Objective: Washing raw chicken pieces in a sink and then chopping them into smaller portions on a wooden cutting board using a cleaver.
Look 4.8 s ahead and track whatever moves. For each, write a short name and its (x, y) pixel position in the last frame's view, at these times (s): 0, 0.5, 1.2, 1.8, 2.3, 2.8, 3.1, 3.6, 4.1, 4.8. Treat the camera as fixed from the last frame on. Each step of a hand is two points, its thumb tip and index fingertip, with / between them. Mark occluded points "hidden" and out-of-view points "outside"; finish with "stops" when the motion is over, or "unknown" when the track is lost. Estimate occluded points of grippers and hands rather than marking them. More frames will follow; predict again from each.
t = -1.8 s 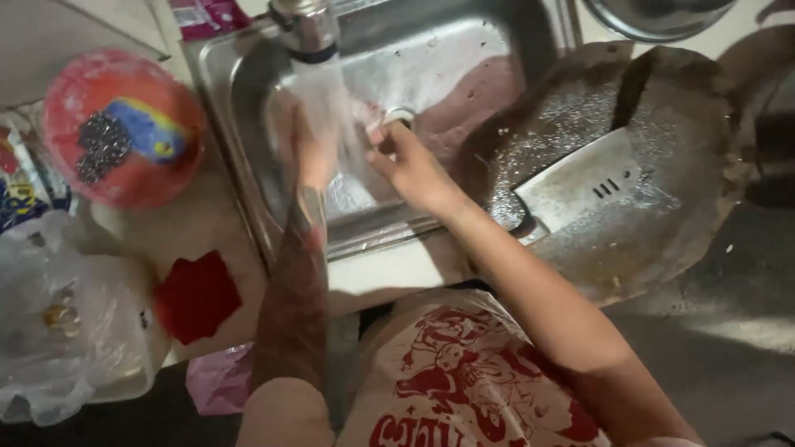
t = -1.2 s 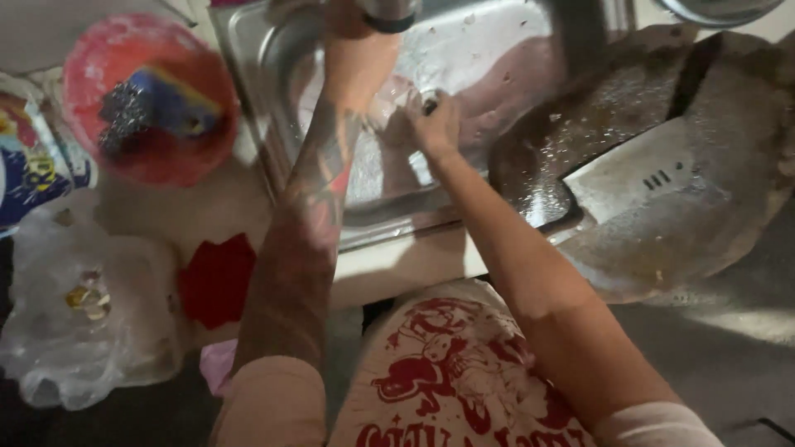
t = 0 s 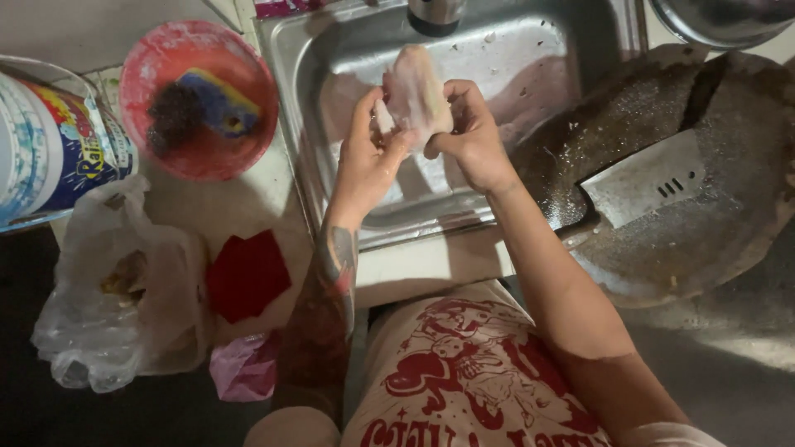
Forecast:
large raw chicken piece: (416, 94) (437, 112) (422, 120) (415, 125) (422, 128) (427, 128) (427, 129) (456, 112) (445, 127) (455, 115)
left hand: (410, 134)/(383, 89) (436, 143)/(419, 91) (406, 149)/(402, 88) (385, 150)/(382, 86) (387, 139)/(381, 93) (383, 133)/(389, 117) (390, 140)/(392, 97) (450, 164)/(450, 151) (459, 177)/(459, 183) (451, 173)/(451, 160)
right hand: (428, 151)/(437, 99) (449, 156)/(463, 122) (461, 138)/(476, 114) (469, 141)/(456, 141) (460, 166)/(463, 142) (464, 168)/(470, 146) (470, 163)/(475, 146) (486, 154)/(489, 142) (491, 160)/(494, 140) (487, 161)/(491, 148)

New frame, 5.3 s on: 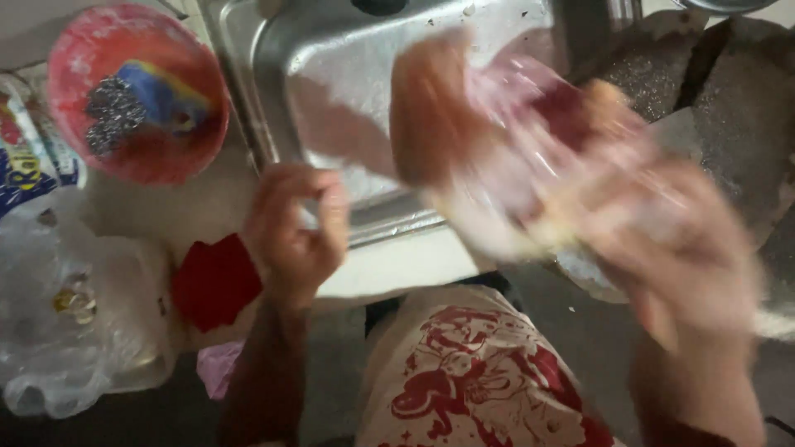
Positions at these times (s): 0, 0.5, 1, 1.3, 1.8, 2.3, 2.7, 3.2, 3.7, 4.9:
large raw chicken piece: (522, 143) (592, 303) (423, 107) (409, 77) (407, 63) (423, 61) (432, 51) (391, 106) (403, 82) (422, 83)
left hand: (338, 184)/(338, 177) (327, 170)/(326, 164) (394, 153)/(396, 148) (406, 130)/(382, 93) (395, 104)/(365, 53) (412, 103)/(390, 73) (420, 81)/(402, 70) (389, 109)/(372, 89) (379, 100)/(368, 83) (388, 100)/(382, 83)
right hand: (535, 161)/(542, 117) (578, 155)/(631, 74) (482, 173)/(481, 144) (421, 120)/(434, 97) (405, 105)/(417, 85) (431, 113)/(441, 105) (424, 122)/(432, 112) (357, 16)/(359, 40) (392, 85)/(422, 74) (412, 96)/(434, 89)

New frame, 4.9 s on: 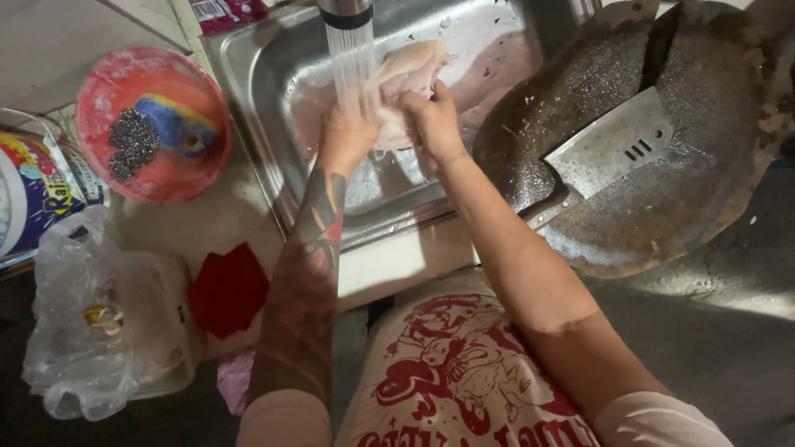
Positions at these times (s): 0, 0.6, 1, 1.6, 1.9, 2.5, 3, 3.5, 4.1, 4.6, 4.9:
large raw chicken piece: (404, 87) (407, 87) (404, 85) (405, 79) (405, 81) (408, 81) (409, 89) (410, 87) (375, 129) (399, 89) (406, 83)
left hand: (376, 106)/(369, 92) (381, 101)/(374, 87) (379, 97)/(372, 72) (378, 102)/(367, 80) (361, 89)/(359, 88) (367, 93)/(362, 102) (359, 107)/(363, 108) (379, 129)/(376, 116) (364, 94)/(365, 99) (361, 146)/(362, 139) (382, 120)/(380, 126)
right hand: (395, 98)/(414, 90) (397, 101)/(412, 78) (396, 101)/(411, 85) (397, 98)/(415, 90) (399, 102)/(410, 88) (398, 96)/(421, 89) (401, 109)/(423, 98) (407, 98)/(410, 102) (401, 98)/(383, 131) (396, 130)/(394, 125) (408, 123)/(408, 123)

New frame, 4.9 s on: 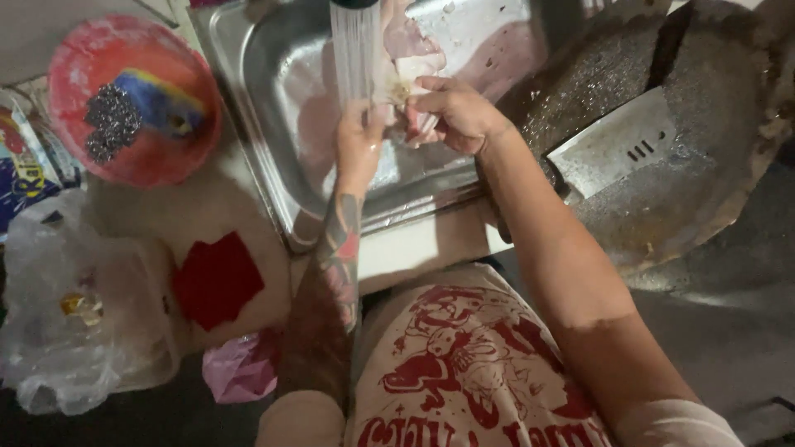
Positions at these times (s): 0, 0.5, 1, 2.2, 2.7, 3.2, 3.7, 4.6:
large raw chicken piece: (407, 68) (462, 18) (586, 10) (560, 89) (577, 72) (567, 64) (562, 83) (550, 79)
steel cleaver: (610, 145) (610, 145) (610, 145) (667, 116) (682, 105) (683, 99) (656, 90) (621, 163)
left hand: (380, 106)/(378, 112) outside (445, 8)/outside (573, 182)/(557, 176) (579, 160)/(576, 144) (605, 132)/(598, 117) (563, 154)/(558, 138) (539, 228)/(526, 215)
right hand: (408, 111)/(408, 111) (473, 81)/(479, 80) (592, 16)/(599, 35) (616, 118)/(608, 106) (618, 104)/(618, 115) (611, 101)/(613, 107) (597, 141)/(588, 133) (614, 133)/(618, 136)

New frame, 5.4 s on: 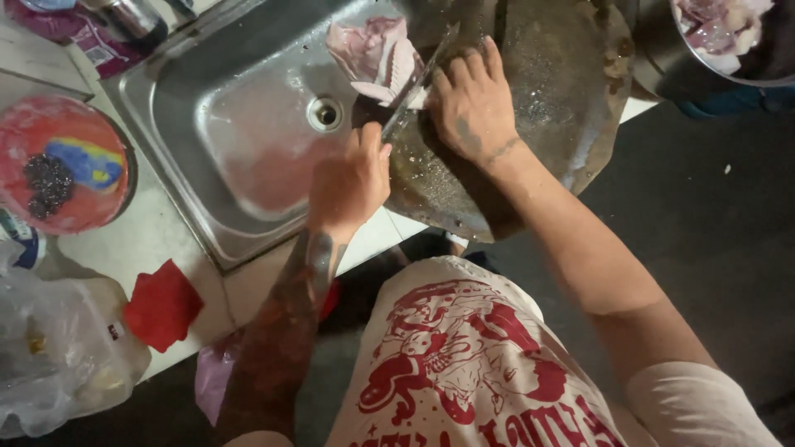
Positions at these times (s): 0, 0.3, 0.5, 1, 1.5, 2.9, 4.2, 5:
large raw chicken piece: (375, 57) (372, 37) (376, 25) (359, 38) (363, 52) (366, 39) (347, 47) (368, 57)
steel cleaver: (422, 77) (393, 60) (363, 40) (361, 62) (397, 60) (373, 44) (364, 44) (367, 61)
left hand: (388, 145)/(374, 146) (371, 133)/(359, 125) (346, 115)/(329, 96) (345, 138)/(328, 125) (389, 117)/(378, 115) (352, 101)/(338, 93) (359, 123)/(352, 118) (358, 119)/(335, 104)
right hand: (426, 98)/(439, 77) (401, 99)/(418, 89) (373, 76)/(397, 78) (398, 62)/(404, 95) (423, 67)/(436, 85) (400, 67)/(421, 80) (406, 94)/(420, 100) (409, 99)/(428, 107)

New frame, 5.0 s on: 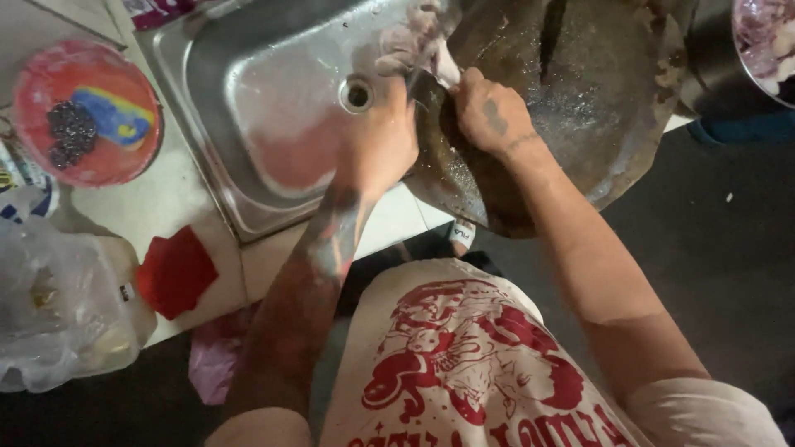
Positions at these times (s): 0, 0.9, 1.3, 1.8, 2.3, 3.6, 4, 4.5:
large raw chicken piece: (412, 43) (391, 65) stops
steel cleaver: (425, 43) (347, 61) (326, 79) stops
small strip of raw chicken: hidden (510, 107) (438, 94) (331, 76) (304, 81) (284, 90) (293, 101) (328, 125)
left hand: (410, 101)/(390, 83) (346, 115)/(335, 115) (283, 37)/(255, 25) outside (282, 65)/(293, 87) (247, 32)/(254, 25) (277, 6)/(280, 16) (330, 140)/(311, 131)
right hand: (453, 89)/(470, 99) (512, 111)/(504, 119) (434, 94)/(430, 89) (320, 63)/(321, 69) (291, 69)/(286, 73) (263, 68)/(276, 75) (292, 84)/(291, 95) (330, 120)/(337, 129)

